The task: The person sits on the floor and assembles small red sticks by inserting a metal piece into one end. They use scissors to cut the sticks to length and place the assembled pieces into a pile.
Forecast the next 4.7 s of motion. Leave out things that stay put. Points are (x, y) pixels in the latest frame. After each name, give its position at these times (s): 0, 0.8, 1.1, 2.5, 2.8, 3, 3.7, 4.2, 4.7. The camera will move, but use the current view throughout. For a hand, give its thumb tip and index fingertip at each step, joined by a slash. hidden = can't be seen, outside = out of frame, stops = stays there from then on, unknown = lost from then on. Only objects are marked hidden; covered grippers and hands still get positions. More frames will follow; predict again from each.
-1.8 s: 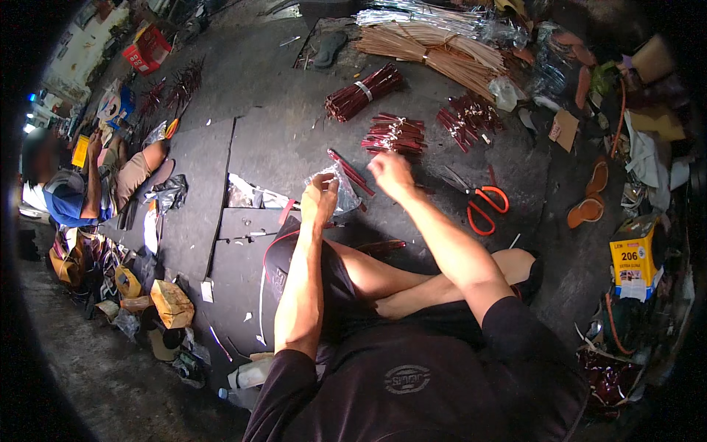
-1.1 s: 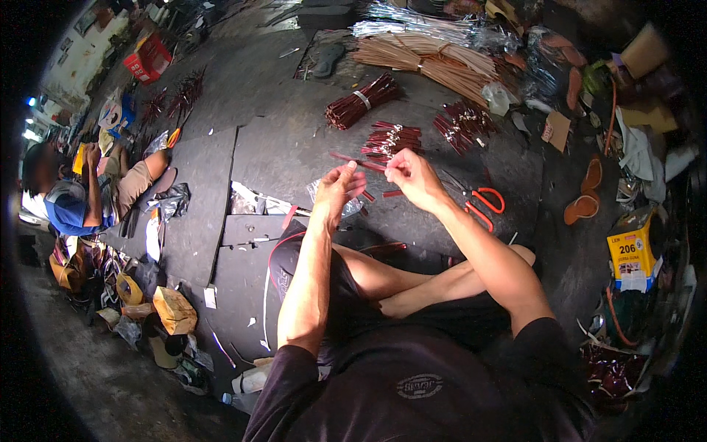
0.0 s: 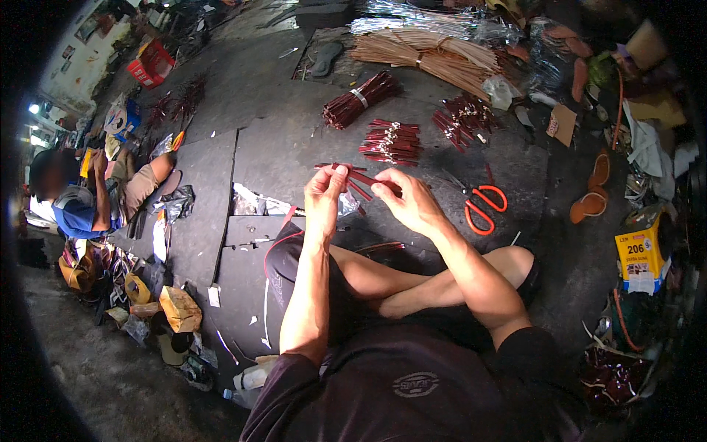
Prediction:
flat dark red strip: (365, 178) (372, 170) (396, 178) (409, 202) (401, 202) (401, 200) stops
left hand: (343, 169)/(349, 171) (340, 173)/(345, 170) (368, 176)/(370, 173) (370, 185)/(368, 183) (399, 219)/(396, 208) (403, 224)/(396, 200) stops
right hand: (380, 187)/(380, 183) (429, 168)/(426, 171) (424, 172)/(422, 175) (434, 198)/(436, 198) (425, 202)/(428, 202) (424, 200)/(426, 200) (426, 198)/(427, 200) (425, 197)/(427, 198) (483, 222)/(493, 189)

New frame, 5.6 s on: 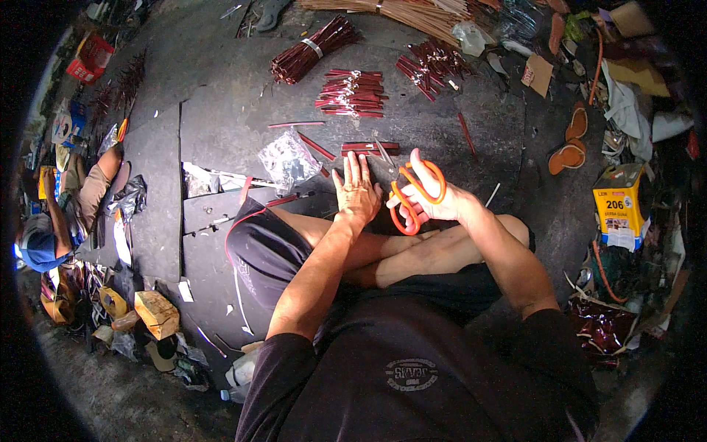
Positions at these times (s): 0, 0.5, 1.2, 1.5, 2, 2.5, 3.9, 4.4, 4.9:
orange-handled scissors: (407, 186) (403, 183) (400, 182) (399, 171) (394, 151) (387, 148) (417, 190) (414, 189) (401, 160)
right hand: (418, 152)/(394, 207) (413, 150)/(394, 207) (410, 148)/(392, 205) (407, 129)/(395, 197) (392, 112)/(405, 189) (379, 116)/(399, 176) (428, 156)/(406, 217) (425, 154)/(405, 216) (397, 122)/(410, 198)

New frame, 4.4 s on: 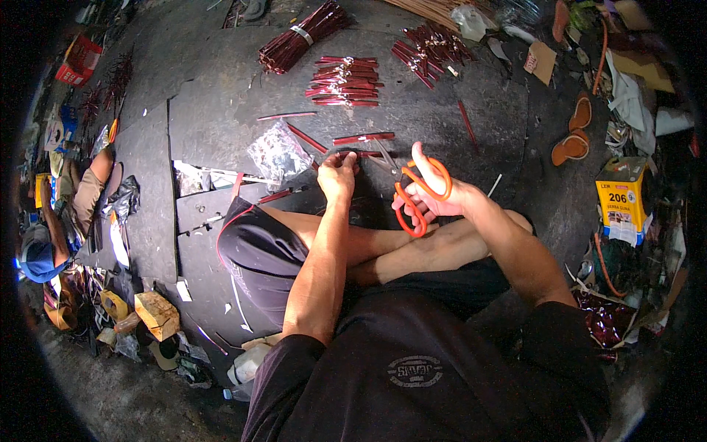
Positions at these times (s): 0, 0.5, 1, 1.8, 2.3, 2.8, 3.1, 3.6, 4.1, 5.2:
orange-handled scissors: (411, 185) (401, 157) (400, 175) (438, 136) (450, 127) stops
flat dark red strip: (359, 154) (361, 152) (364, 155) (236, 128) (263, 145) (268, 135) (270, 119) (275, 118) (214, 151) (360, 202)
clear plastic bag of metal pieces: (279, 151) (279, 151) (279, 151) (279, 151) (277, 155) (286, 150) (289, 146) (292, 146) (277, 145) (313, 172)
left hand: (354, 154)/(348, 157) (402, 169)/(413, 175) (398, 178)/(402, 181) (222, 124)/(225, 126) (258, 146)/(255, 146) (255, 130)/(259, 133) (247, 116)/(255, 118) (251, 114)/(258, 116) (195, 141)/(198, 127) (366, 172)/(377, 175)
right hand: (422, 145)/(402, 210) (392, 112)/(407, 192) (400, 138)/(398, 200) (428, 154)/(453, 131) (291, 173)/(293, 171) (295, 156)/(291, 145) (288, 153)/(290, 141) (303, 147)/(300, 140) (287, 143)/(288, 140) (403, 204)/(406, 166)

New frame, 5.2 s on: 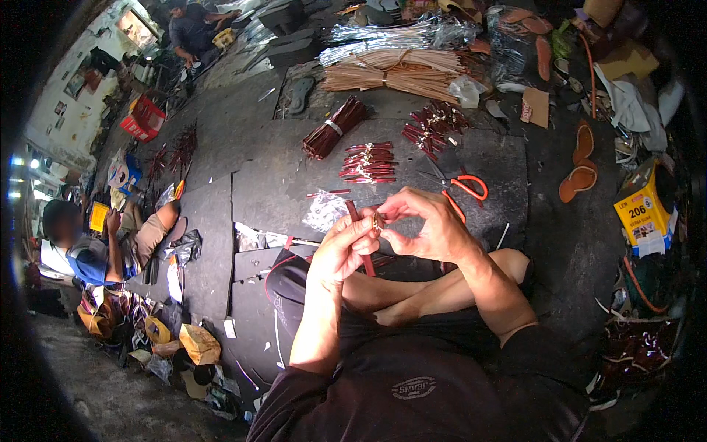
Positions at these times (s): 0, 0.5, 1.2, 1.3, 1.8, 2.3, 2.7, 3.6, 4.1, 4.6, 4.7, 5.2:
flat dark red strip: (361, 238) (351, 222) (338, 209) (339, 207) (352, 204) (357, 206) (365, 208) (371, 206) (370, 202) (367, 207) (367, 209) (372, 222)
small metal ornament: (378, 222) (378, 208) (391, 187) (376, 202) (370, 210) (370, 211) (370, 213) (373, 208) (368, 208) (366, 211) (366, 213) (371, 223)
left hand: (363, 217)/(372, 219) (368, 210)/(370, 216) (336, 192)/(335, 175) (330, 192)/(330, 178) (336, 206)/(348, 196) (350, 211)/(359, 201) (363, 217)/(360, 200) (369, 218)/(363, 207) (365, 219)/(356, 205) (364, 222)/(357, 208) (364, 223)/(357, 209) (368, 233)/(364, 215)
right hand: (386, 235)/(384, 209) (393, 210)/(388, 193) (398, 195)/(392, 191) (389, 209)/(384, 203) (386, 214)/(382, 209) (385, 214)/(381, 209) (384, 213)/(379, 208) (383, 216)/(384, 206) (379, 222)/(381, 209) (378, 223)/(378, 210) (377, 229)/(377, 211) (384, 231)/(385, 213)

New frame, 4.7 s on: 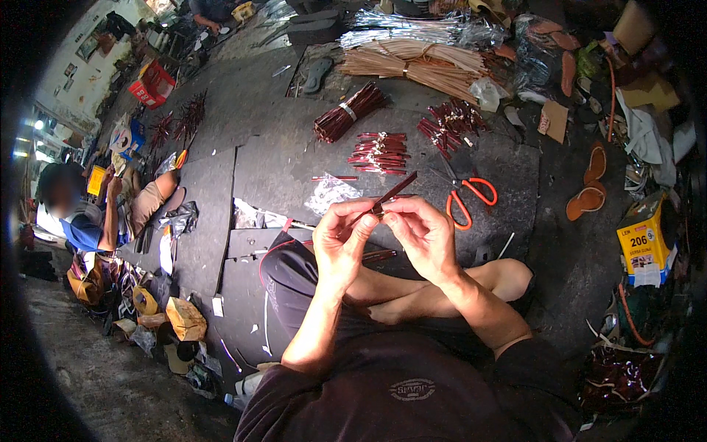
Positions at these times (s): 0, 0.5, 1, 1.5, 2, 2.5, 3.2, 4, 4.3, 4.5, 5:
flat dark red strip: (379, 204) (383, 219) (382, 225) (384, 217) (388, 218) (385, 217) (381, 210) (383, 223) stops
small metal ornament: (377, 209) (382, 220) (381, 227) (384, 217) (391, 219) (386, 217) (385, 211) hidden hidden hidden hidden
left hand: (374, 219)/(368, 204) (377, 230)/(375, 211) (380, 233)/(374, 212) (379, 221)/(371, 210) (380, 220)/(377, 212) (379, 213)/(376, 209) (365, 210)/(369, 202) (376, 220)/(375, 214) stops
right hand: (387, 227)/(389, 208) (394, 230)/(397, 211) (394, 232)/(395, 217) (396, 222)/(398, 210) (405, 215)/(399, 213) (394, 219)/(395, 218) (396, 216)/(397, 202) (395, 226)/(390, 221) (390, 224)/(388, 224) (387, 221)/(385, 221) (387, 230)/(387, 224)

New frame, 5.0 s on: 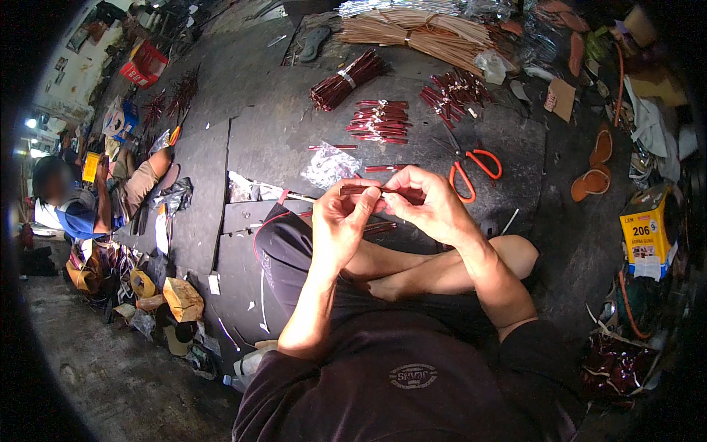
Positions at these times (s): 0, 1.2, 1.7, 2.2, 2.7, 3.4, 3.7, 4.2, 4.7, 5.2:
flat dark red strip: (381, 191) (369, 183) (377, 177) (356, 175) (367, 105) (378, 111) stops
flat dark red strip: hidden hidden hidden hidden (353, 175) (353, 175) (359, 175) (377, 176) stops
small metal ornament: hidden (365, 185) (379, 177) (360, 175) (371, 106) hidden hidden hidden hidden hidden
left hand: (377, 192)/(376, 184) (360, 188)/(349, 170) (327, 184)/(337, 174) (323, 175)/(339, 167) (299, 160)/(299, 152) (331, 180)/(326, 178) (334, 183)/(328, 180) (340, 170)/(340, 167) (338, 164)/(343, 164) (361, 177)/(360, 167)
right hand: (388, 200)/(388, 194) (403, 183)/(397, 178) (419, 167)/(409, 165) (393, 176)/(387, 173) (405, 107)/(401, 106) (373, 180)/(376, 178) (361, 191)/(363, 182) (407, 176)/(409, 178) (410, 165)/(405, 169) (387, 183)/(393, 167)

